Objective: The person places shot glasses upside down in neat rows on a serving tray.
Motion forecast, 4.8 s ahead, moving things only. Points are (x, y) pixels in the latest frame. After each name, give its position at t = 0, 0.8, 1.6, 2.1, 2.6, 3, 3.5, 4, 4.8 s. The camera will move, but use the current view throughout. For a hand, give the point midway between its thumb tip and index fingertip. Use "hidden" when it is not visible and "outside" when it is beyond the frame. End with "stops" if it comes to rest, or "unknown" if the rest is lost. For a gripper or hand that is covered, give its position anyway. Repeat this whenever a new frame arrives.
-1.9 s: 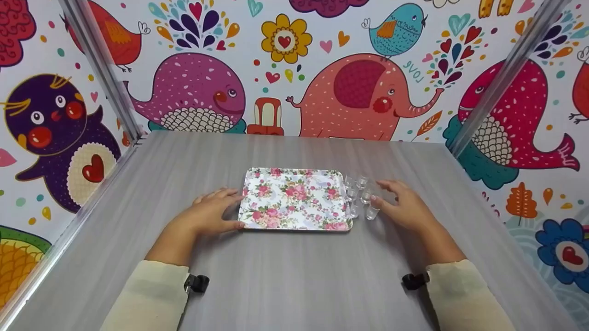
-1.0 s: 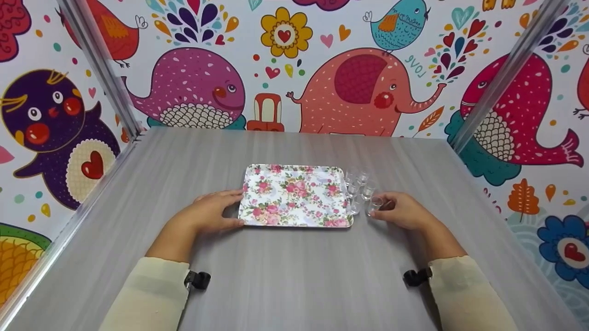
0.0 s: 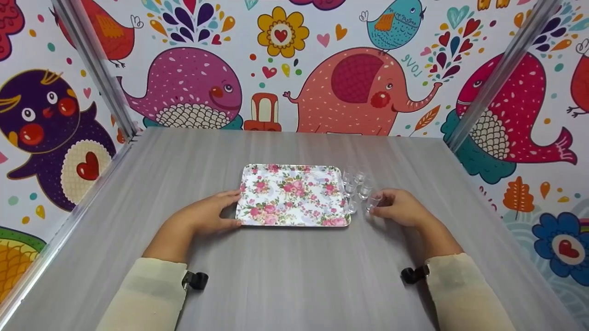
clear shot glass: (371, 207) (356, 184) (286, 175) (264, 178) (259, 194) (256, 201) stops
right hand: (370, 212) (350, 192) (284, 184) (266, 185) (256, 198) (254, 206) (279, 189) (311, 178) (365, 178)

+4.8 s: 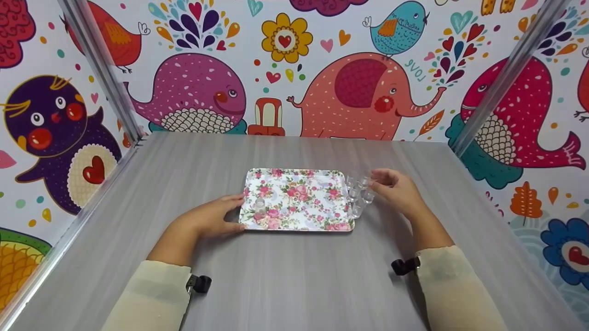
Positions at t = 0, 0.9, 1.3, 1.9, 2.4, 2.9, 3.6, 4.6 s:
clear shot glass: (368, 197) (369, 194) (370, 192) (373, 179) (340, 169) (298, 171) (270, 185) (276, 196)
right hand: (369, 183) (367, 201) (368, 199) (368, 186) (336, 180) (294, 183) (274, 192) (273, 199)

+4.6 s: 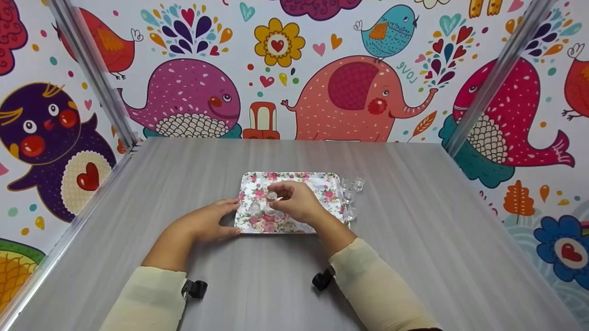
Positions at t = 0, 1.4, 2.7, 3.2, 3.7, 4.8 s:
clear shot glass: (359, 185) (359, 185) (359, 185) (359, 185) (358, 184) (350, 168)
right hand: (268, 203) (310, 183) (365, 170) (361, 184) (359, 187) (347, 171)

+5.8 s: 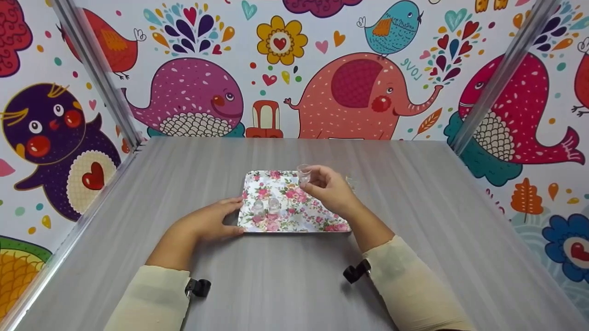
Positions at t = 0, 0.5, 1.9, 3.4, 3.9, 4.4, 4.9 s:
clear shot glass: (304, 175) (294, 174) (291, 206) stops
clear shot glass: (355, 211) (355, 211) (355, 211) (355, 211) (356, 209) (357, 208) (353, 191)
right hand: (300, 182) (298, 185) (286, 209) (357, 204) (355, 217) (356, 216) (349, 201)

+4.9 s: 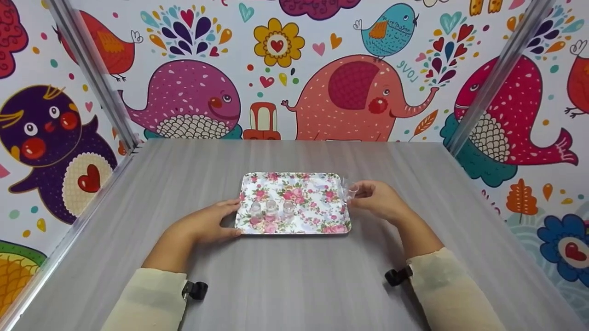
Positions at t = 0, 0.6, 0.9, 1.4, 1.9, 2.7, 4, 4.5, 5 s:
clear shot glass: (351, 192) (318, 180) (309, 177) (306, 181) (297, 181) (301, 190) (303, 209) stops
right hand: (347, 202) (315, 192) (306, 190) (302, 189) (300, 187) (296, 191) (311, 193) (341, 186) (353, 183)

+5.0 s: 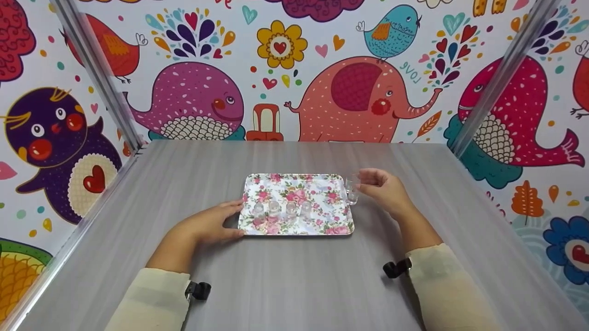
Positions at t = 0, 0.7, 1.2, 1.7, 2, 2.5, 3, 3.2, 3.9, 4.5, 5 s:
clear shot glass: (352, 197) (352, 195) (353, 195) (358, 184) (359, 178) (354, 175) (335, 175) (326, 177) (323, 178) (324, 182) (324, 192)
right hand: (356, 184) (352, 202) (351, 205) (355, 194) (356, 186) (349, 185) (330, 187) (323, 189) (319, 190) (322, 183) (318, 197)

